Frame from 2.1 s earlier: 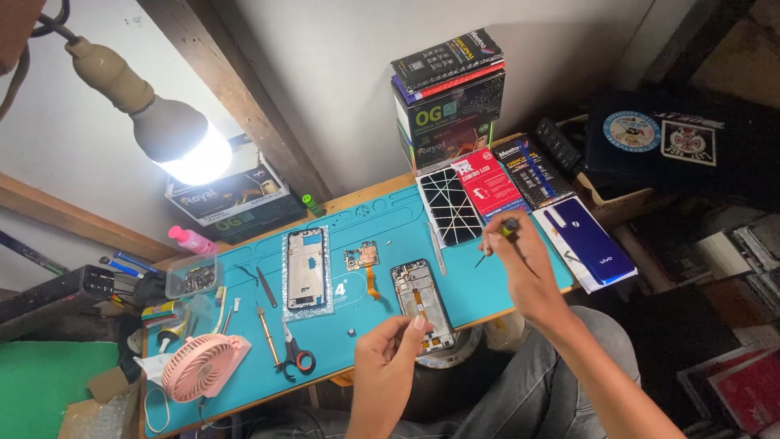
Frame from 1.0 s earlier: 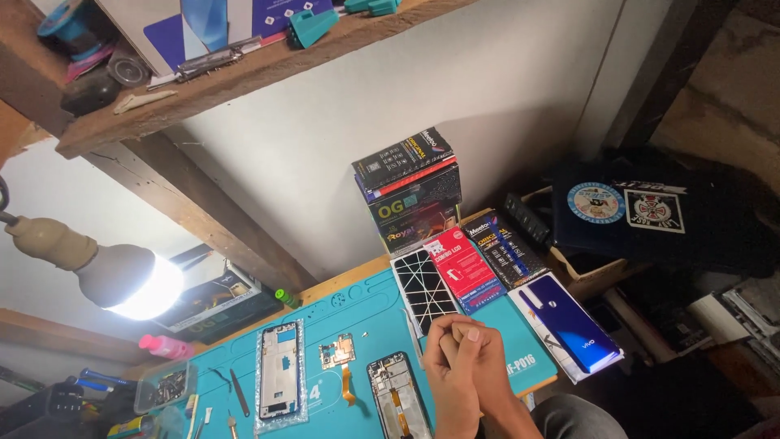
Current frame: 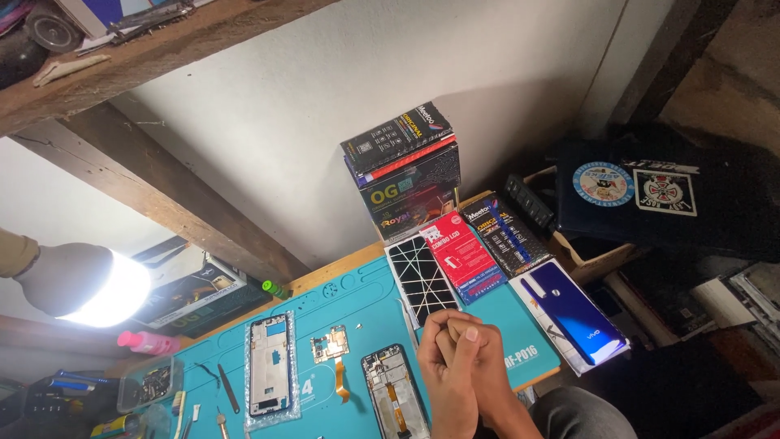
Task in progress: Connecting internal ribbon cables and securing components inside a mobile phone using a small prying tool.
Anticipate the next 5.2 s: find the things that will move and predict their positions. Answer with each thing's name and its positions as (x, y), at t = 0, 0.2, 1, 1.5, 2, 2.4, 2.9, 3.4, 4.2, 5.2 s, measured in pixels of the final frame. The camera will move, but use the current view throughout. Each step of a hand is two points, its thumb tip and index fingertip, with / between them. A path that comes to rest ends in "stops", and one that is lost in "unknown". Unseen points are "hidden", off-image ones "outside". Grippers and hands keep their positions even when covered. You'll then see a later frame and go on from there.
yellow-green screwdriver: hidden hidden (515, 358) (479, 414) (389, 426) outside outside outside (416, 407) (368, 422)
left hand: (474, 323)/(474, 323) (476, 324)/(476, 324) (455, 362)/(455, 320) outside/(414, 430) outside outside outside outside (291, 434)/(325, 399) outside

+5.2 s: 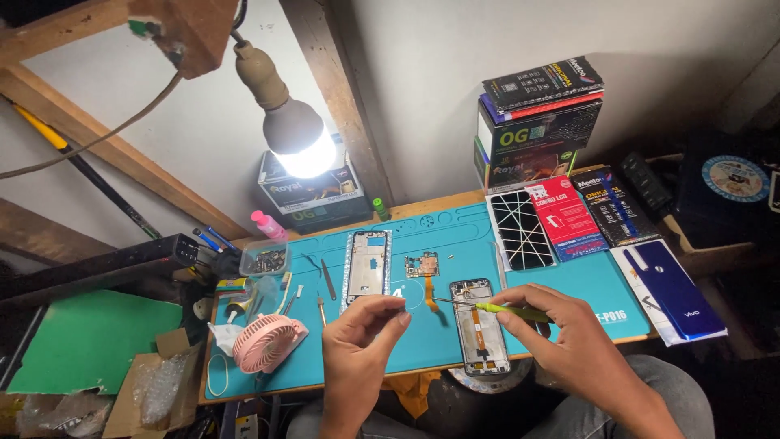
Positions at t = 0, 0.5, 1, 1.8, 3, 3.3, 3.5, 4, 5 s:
yellow-green screwdriver: (490, 307) (474, 321) (460, 334) (461, 331) (458, 334) (457, 332) (455, 337) (453, 344) (346, 391)
left hand: (407, 316)/(407, 306) (411, 325)/(410, 310) (445, 344)/(441, 331) (450, 343)/(444, 317) (448, 338)/(443, 332) (446, 334)/(446, 328) (450, 340)/(447, 344) (449, 346)/(448, 351) (299, 377)/(331, 355)
right hand: (500, 316)/(487, 310) (486, 329)/(471, 319) (473, 343)/(456, 331) (467, 345)/(450, 325) (465, 347)/(450, 326) (464, 347)/(448, 326) (465, 348)/(448, 332) (461, 335)/(463, 364) (378, 372)/(364, 388)

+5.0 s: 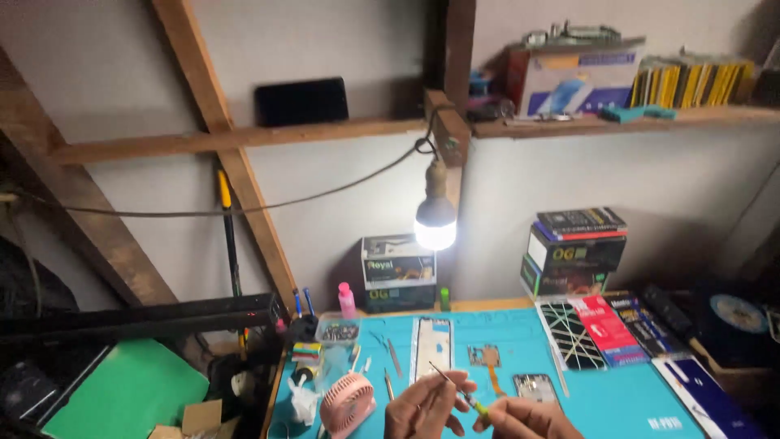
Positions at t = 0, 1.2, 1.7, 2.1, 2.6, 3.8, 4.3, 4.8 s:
yellow-green screwdriver: (475, 406) (568, 366) (589, 360) (588, 366) (584, 366) (580, 364) (579, 353) (583, 350)
left hand: (453, 376)/(468, 368) (577, 367)/(565, 342) (586, 367)/(580, 357) (587, 364)/(566, 374) (591, 366)/(575, 362) (581, 361)/(573, 366) (509, 376)/(506, 380) (499, 408)/(495, 401)
right hand: (495, 398)/(479, 416) (568, 371)/(549, 361) (591, 361)/(570, 353) (596, 367)/(570, 356) (584, 374)/(562, 358) (585, 371)/(565, 362) (591, 362)/(573, 352) (589, 362)/(578, 341)

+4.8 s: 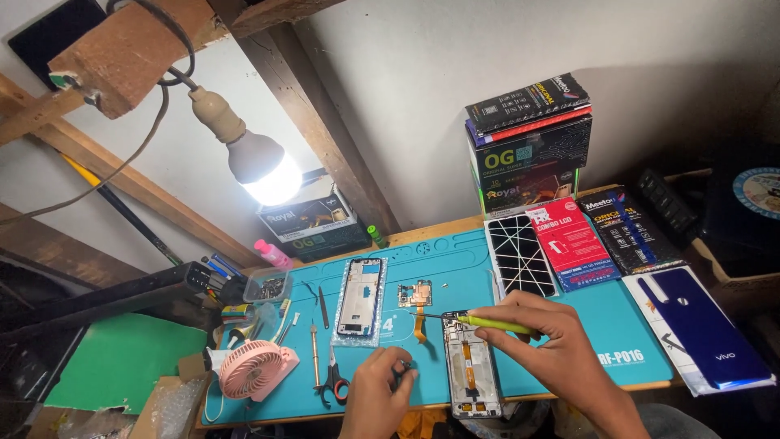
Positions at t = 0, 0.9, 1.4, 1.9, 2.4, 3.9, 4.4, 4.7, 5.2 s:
yellow-green screwdriver: (475, 321) (479, 317) (494, 307) (458, 325) (464, 305) (526, 300) (529, 294) (514, 297) (485, 300)
pink plastic bottle: (275, 256) (275, 256) (275, 256) (275, 256) (272, 257) (499, 334) (499, 323) (484, 325) (452, 329)
pink bottle cap: (261, 245) (261, 245) (261, 245) (261, 245) (260, 247) (478, 325) (397, 325) (375, 365) (378, 364)
left hand: (414, 373)/(412, 365) (411, 370)/(411, 361) (418, 353)/(413, 338) (424, 323)/(433, 307) (263, 258)/(259, 238) (476, 308)/(430, 362) (402, 325)/(388, 349) (384, 368)/(368, 369) (462, 333)/(443, 309)
right hand: (481, 336)/(468, 309) (482, 332)/(481, 305) (501, 316)/(512, 306) (461, 334)/(453, 326) (473, 314)/(464, 304) (501, 298)/(508, 333) (508, 295)/(510, 324) (495, 299)/(501, 333) (479, 304)/(463, 318)

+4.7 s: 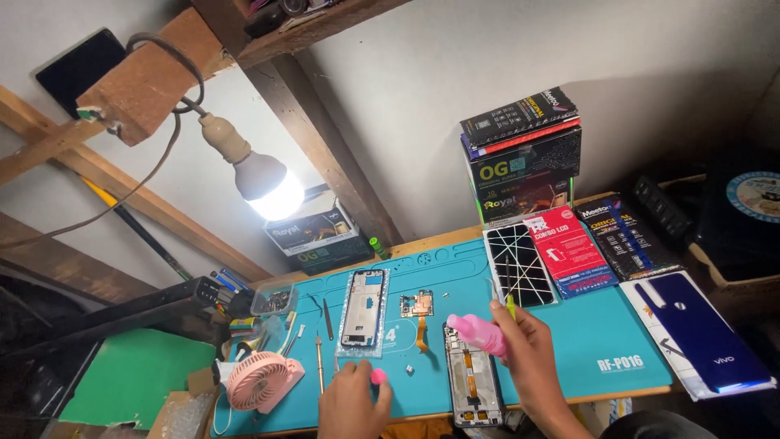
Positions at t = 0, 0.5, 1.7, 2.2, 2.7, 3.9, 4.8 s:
yellow-green screwdriver: (511, 306) (482, 309) (559, 325) stops
pink plastic bottle: (481, 334) (451, 337) (537, 292) (544, 292) (541, 291) (544, 290) (499, 267)
left hand: (386, 380)/(371, 381) (460, 342)/(441, 319) (534, 310)/(536, 277) (533, 309)/(541, 277) (531, 307)/(539, 278) (526, 308)/(545, 280) (500, 285)/(486, 251)
right hand: (492, 309)/(499, 342) (476, 314)/(461, 328) (560, 338)/(544, 319) (564, 337)/(545, 323) stops

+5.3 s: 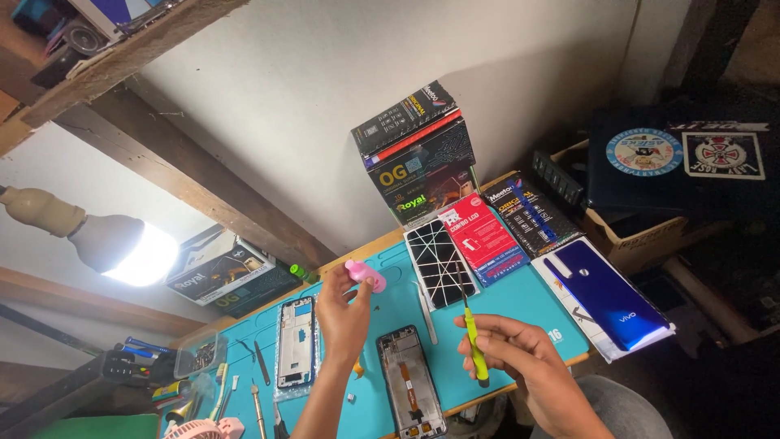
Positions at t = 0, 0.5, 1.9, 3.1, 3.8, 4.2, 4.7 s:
pink plastic bottle: (367, 277) (370, 277) (426, 305) (420, 305) (420, 306) (419, 306) (400, 298)
left hand: (369, 277)/(356, 264) (377, 278)/(360, 263) (434, 320)/(432, 286) (425, 323)/(431, 288) (425, 323)/(431, 289) (426, 323)/(432, 290) (411, 311)/(396, 276)
right hand: (479, 333)/(455, 320) (477, 334)/(460, 315) (467, 344)/(462, 315) stops

